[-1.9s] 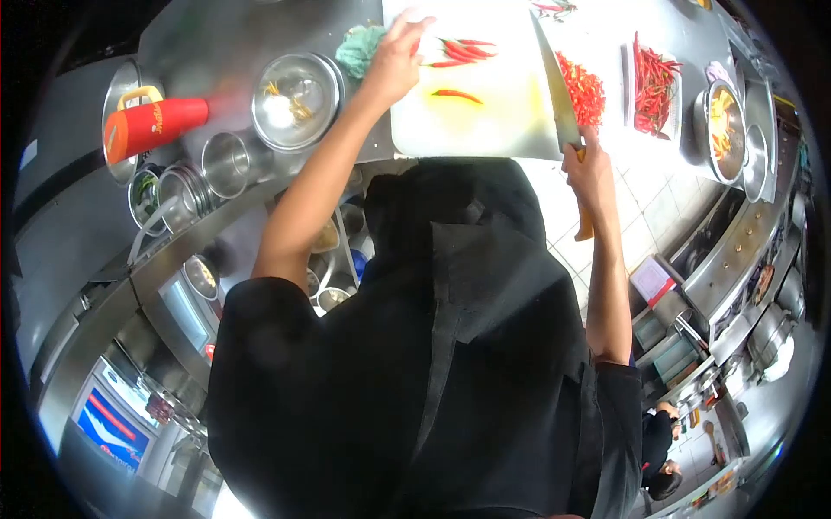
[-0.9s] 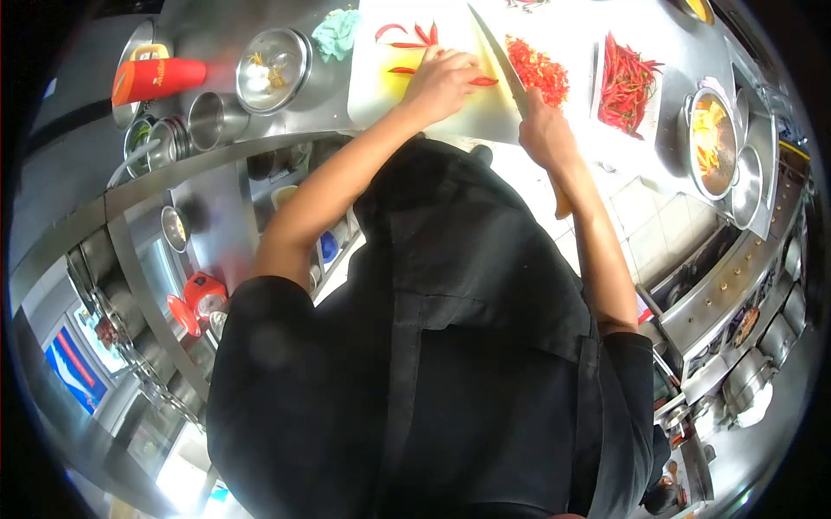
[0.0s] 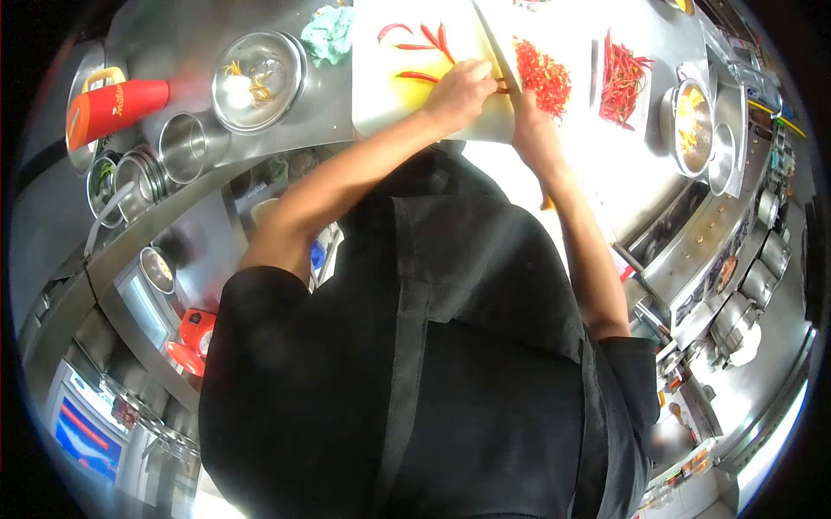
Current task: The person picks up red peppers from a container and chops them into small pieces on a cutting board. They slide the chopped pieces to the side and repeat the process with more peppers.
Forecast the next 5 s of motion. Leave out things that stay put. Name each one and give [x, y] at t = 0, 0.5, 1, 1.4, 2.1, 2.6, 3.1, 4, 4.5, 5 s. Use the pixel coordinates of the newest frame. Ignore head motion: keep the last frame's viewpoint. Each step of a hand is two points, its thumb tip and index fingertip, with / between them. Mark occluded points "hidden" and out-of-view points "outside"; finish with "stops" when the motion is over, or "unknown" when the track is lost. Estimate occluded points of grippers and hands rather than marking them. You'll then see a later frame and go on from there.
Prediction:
large knife with yellow handle: [512, 84] [519, 91] [512, 87] [503, 83] [495, 78] [521, 94] [506, 84] [523, 96] [524, 103] [534, 105]
pair of red chili peppers: [438, 39] [438, 39] [438, 39] [438, 39] [438, 39] [438, 39] [438, 39] [438, 39] [440, 38] [486, 65]
left hand: [485, 90]/[495, 88] [487, 88]/[498, 86] [485, 93]/[497, 90] [484, 87]/[491, 83] [485, 88]/[490, 79] [488, 91]/[491, 85] [479, 84]/[496, 73] [491, 63]/[501, 51] [442, 25]/[450, 18] [488, 72]/[490, 68]
right hand: [524, 114]/[524, 104] [527, 111]/[528, 100] [521, 110]/[522, 97] [508, 113]/[509, 98] [497, 102]/[501, 76] [524, 111]/[526, 95] [516, 110]/[511, 91] [525, 108]/[528, 91] [523, 129]/[530, 118] [534, 120]/[539, 102]

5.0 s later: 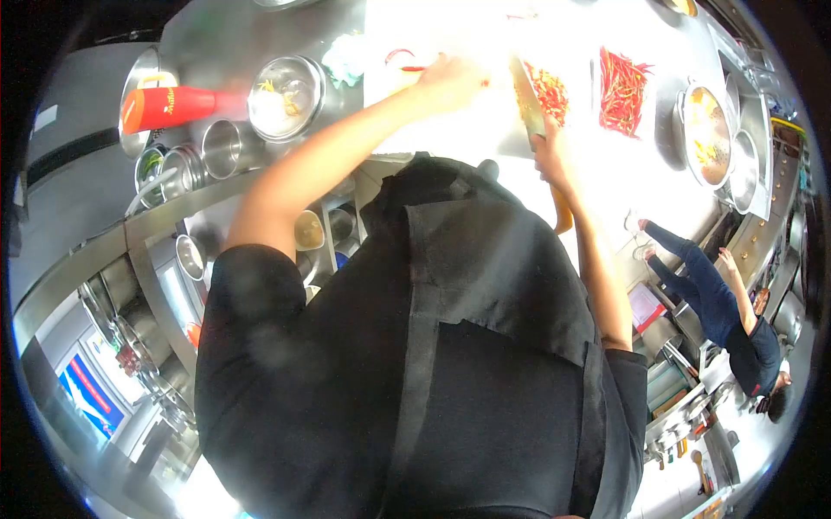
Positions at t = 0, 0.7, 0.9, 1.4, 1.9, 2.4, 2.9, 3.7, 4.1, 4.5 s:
large knife with yellow handle: [534, 119] [546, 106] [533, 115] [521, 104] [515, 107] [517, 110] [512, 102] [504, 102] [511, 111] [503, 99]
pair of red chili peppers: [482, 82] [488, 94] [496, 98] [495, 102] [498, 101] [493, 100] stops
left hand: [481, 88]/[485, 84] [481, 87]/[490, 81] [492, 102]/[500, 89] [491, 105]/[494, 94] [486, 106]/[492, 98] [493, 102]/[496, 97] [486, 100]/[495, 97] stops
right hand: [534, 134]/[539, 116] [546, 126]/[549, 110] [539, 128]/[540, 108] [532, 124]/[530, 113] [521, 126]/[524, 116] [519, 126]/[522, 113] [520, 128]/[520, 114] [510, 120]/[511, 106] [513, 128]/[513, 114] [510, 114]/[514, 105]

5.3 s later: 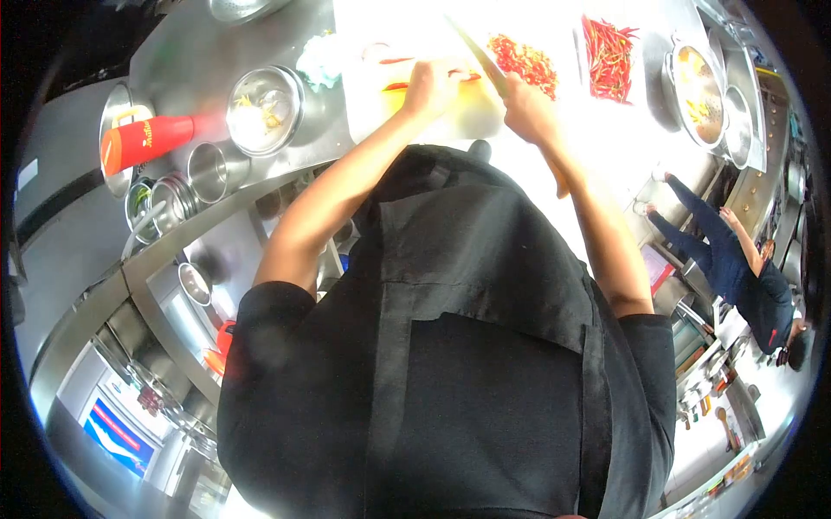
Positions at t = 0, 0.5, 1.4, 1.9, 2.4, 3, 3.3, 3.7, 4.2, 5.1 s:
large knife with yellow handle: [503, 87] [487, 80] [486, 84] [475, 80] [518, 89] [502, 104] [504, 92] [499, 94] [486, 87] [493, 92]
long red chili pepper: [399, 86] [399, 86] [399, 86] [399, 86] [424, 86] [452, 88] [468, 90] stops
slim red chili pepper: [395, 60] [395, 60] [395, 60] [395, 60] [395, 60] [399, 68] [471, 86] stops
left hand: [464, 74]/[471, 68] [457, 85]/[468, 79] [461, 88]/[463, 82] [458, 82]/[461, 71] [459, 30]/[462, 28] [405, 76]/[409, 62] [459, 96]/[467, 77] [461, 95]/[473, 83] [455, 92]/[469, 83] [457, 94]/[462, 94]
right hand: [511, 100]/[510, 89] [495, 99]/[495, 86] [495, 100]/[492, 87] [481, 92]/[482, 80] [512, 98]/[521, 80] [507, 119]/[510, 105] [514, 111]/[514, 95] [502, 108]/[502, 94] [495, 110]/[497, 99] [499, 102]/[504, 90]

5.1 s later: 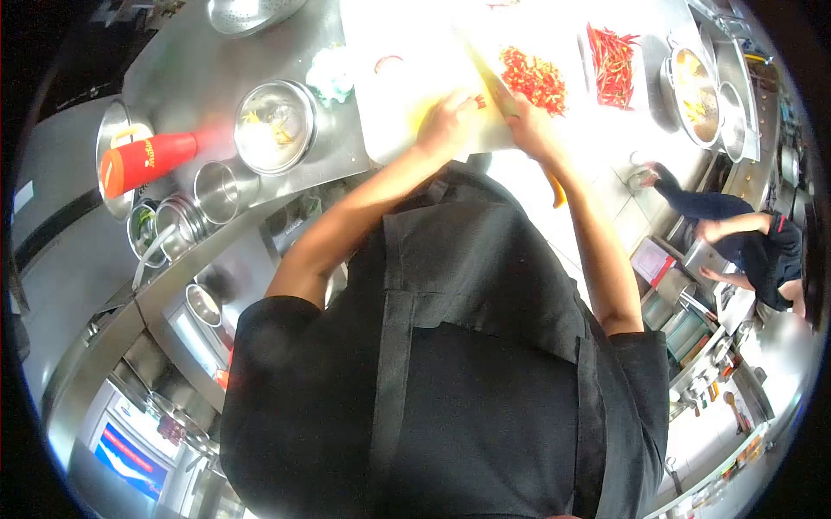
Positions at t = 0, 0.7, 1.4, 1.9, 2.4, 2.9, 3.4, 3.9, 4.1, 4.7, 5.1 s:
large knife with yellow handle: [505, 104] [508, 108] [511, 121] [521, 119] [508, 116] [503, 111] [492, 98] [536, 105] [533, 113] [514, 107] [511, 102]
curved red chili pepper: [387, 57] [387, 57] [387, 57] [387, 57] [387, 57] [387, 57] [387, 57] [387, 57] [389, 55] [464, 80] [478, 84]
left hand: [474, 109]/[478, 108] [483, 104]/[485, 103] [474, 96]/[485, 93] [482, 103]/[482, 92] [475, 97]/[480, 90] [474, 90]/[482, 82] [479, 94]/[480, 89] [460, 17]/[456, 23] [402, 40]/[394, 35] [457, 95]/[457, 89] [468, 94]/[469, 89]
right hand: [512, 114]/[515, 101] [519, 127]/[516, 113] [520, 140]/[519, 132] [521, 131]/[525, 121] [517, 138]/[515, 129] [509, 121]/[508, 114] [499, 115]/[497, 111] [535, 122]/[541, 106] [538, 135]/[542, 123] [527, 128]/[528, 116] [527, 123]/[526, 112]

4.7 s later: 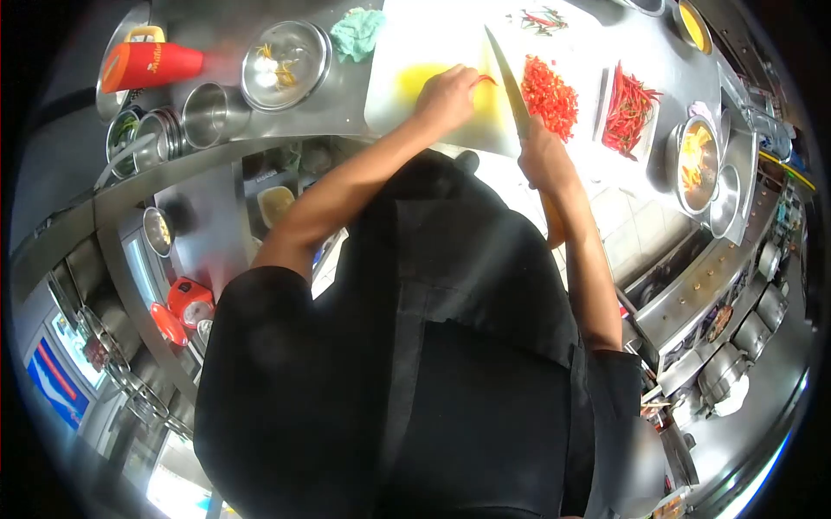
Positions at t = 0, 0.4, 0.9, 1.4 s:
large knife with yellow handle: [522, 117] [521, 111] [520, 135] [517, 142]
left hand: [472, 88]/[474, 83] [482, 91]/[485, 86] stops
right hand: [528, 140]/[533, 130] [530, 135]/[532, 125] [530, 166]/[531, 155] [529, 171]/[528, 155]

